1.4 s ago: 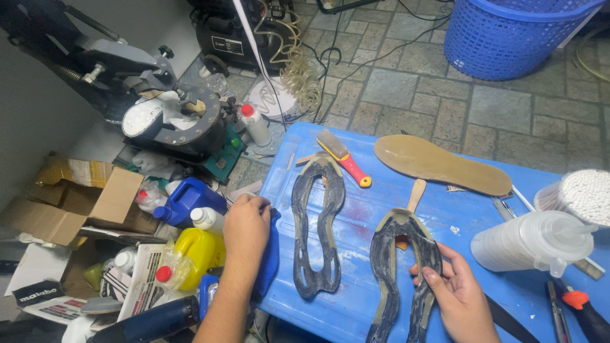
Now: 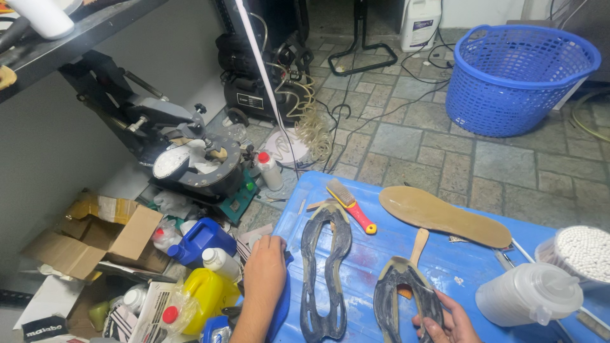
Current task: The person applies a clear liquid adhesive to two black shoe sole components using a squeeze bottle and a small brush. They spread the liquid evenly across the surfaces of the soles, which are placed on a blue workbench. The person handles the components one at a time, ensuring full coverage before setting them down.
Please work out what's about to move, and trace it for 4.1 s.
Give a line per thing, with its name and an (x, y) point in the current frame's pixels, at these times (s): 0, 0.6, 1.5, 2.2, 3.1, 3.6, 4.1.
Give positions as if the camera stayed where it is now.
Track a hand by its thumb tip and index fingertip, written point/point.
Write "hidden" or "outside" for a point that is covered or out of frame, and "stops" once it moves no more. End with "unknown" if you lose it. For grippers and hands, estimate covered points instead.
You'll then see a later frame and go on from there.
black shoe sole component: (407, 307) (405, 309) (405, 308) (405, 308) (405, 304) (417, 273) hidden
right hand: (428, 316)/(437, 294) (426, 317)/(435, 296) (426, 316)/(435, 296) (425, 317)/(435, 296) (422, 315)/(437, 294) (405, 284)/(410, 264) unknown

